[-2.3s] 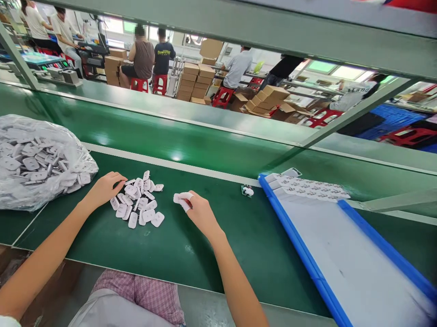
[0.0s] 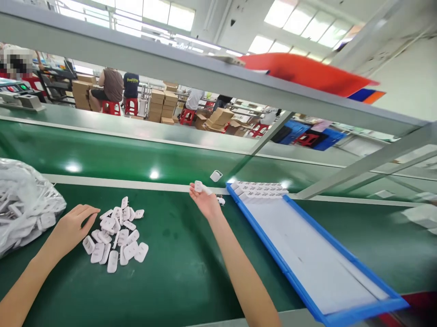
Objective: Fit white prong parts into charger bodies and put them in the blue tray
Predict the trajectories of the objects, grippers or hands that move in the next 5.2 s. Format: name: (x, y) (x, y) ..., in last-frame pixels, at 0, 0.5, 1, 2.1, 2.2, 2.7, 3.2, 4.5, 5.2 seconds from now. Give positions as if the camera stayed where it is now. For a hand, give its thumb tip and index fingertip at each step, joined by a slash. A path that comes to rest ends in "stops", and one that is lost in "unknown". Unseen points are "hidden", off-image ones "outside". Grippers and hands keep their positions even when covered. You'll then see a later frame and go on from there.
white prong plate: (199, 186) hidden hidden (215, 208) (214, 208) (168, 214) (141, 221) hidden hidden
white charger body: (216, 175) (208, 171) (176, 230) (235, 233) hidden hidden hidden (206, 237) (178, 250)
right hand: (197, 183)/(194, 186) (209, 174)/(213, 174) (150, 229)/(161, 222) (160, 200)/(155, 193) (161, 200)/(154, 195) (175, 205)/(172, 209) (164, 208)/(165, 212) (153, 216)/(148, 202) (153, 215)/(158, 194)

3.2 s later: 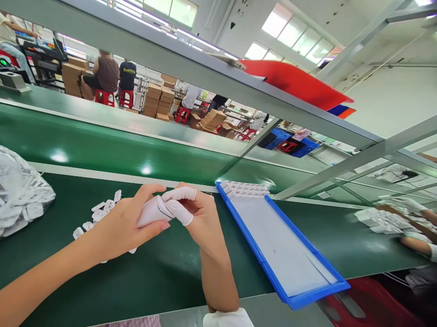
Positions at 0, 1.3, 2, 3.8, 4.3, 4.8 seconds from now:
white charger body: (152, 213) (164, 213) (161, 207) (273, 199) (273, 198) (254, 190)
left hand: (163, 220)/(164, 193) (155, 220)/(154, 206) (153, 213)/(151, 207) unknown
right hand: (165, 200)/(164, 204) (150, 209)/(146, 195) (150, 208)/(156, 188) (272, 196)/(272, 198) (269, 191)/(268, 192) (252, 189)/(247, 186)

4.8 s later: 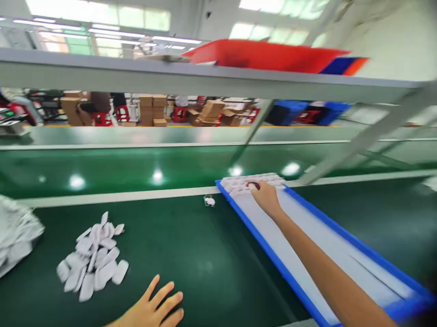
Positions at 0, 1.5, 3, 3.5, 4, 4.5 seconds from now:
left hand: outside/(183, 320) (126, 260)/(123, 260) (114, 251)/(118, 252) stops
right hand: (251, 185)/(245, 182) (125, 240)/(124, 256) (120, 244)/(124, 255) (120, 244)/(122, 252) (120, 244)/(124, 253) (116, 247)/(119, 254)

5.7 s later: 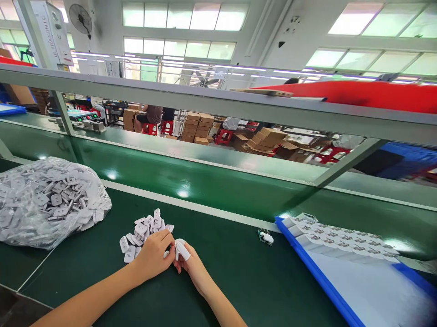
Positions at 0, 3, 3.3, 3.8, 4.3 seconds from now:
white prong plate: (177, 252) hidden hidden (215, 218) (210, 225)
white charger body: hidden (201, 216) (210, 228) (199, 228) (198, 230)
left hand: (169, 244)/(173, 248) (200, 218)/(197, 206) (215, 233)/(213, 218) (210, 239)/(211, 212) (209, 245)/(212, 214)
right hand: (176, 240)/(173, 251) (204, 209)/(214, 194) (221, 207)/(216, 196) (216, 222)/(215, 212) (208, 231)/(207, 217)

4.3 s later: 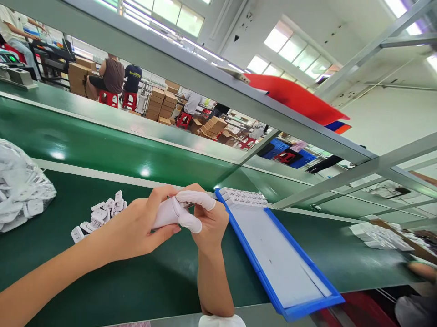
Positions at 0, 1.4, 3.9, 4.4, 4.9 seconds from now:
white charger body: (165, 213) (160, 207) (274, 207) (274, 202) hidden
left hand: (174, 225)/(178, 194) (157, 222)/(153, 204) unknown
right hand: (177, 214)/(175, 199) (150, 211)/(154, 193) (270, 204)/(275, 204) (270, 211)/(269, 209) (229, 219)/(228, 211)

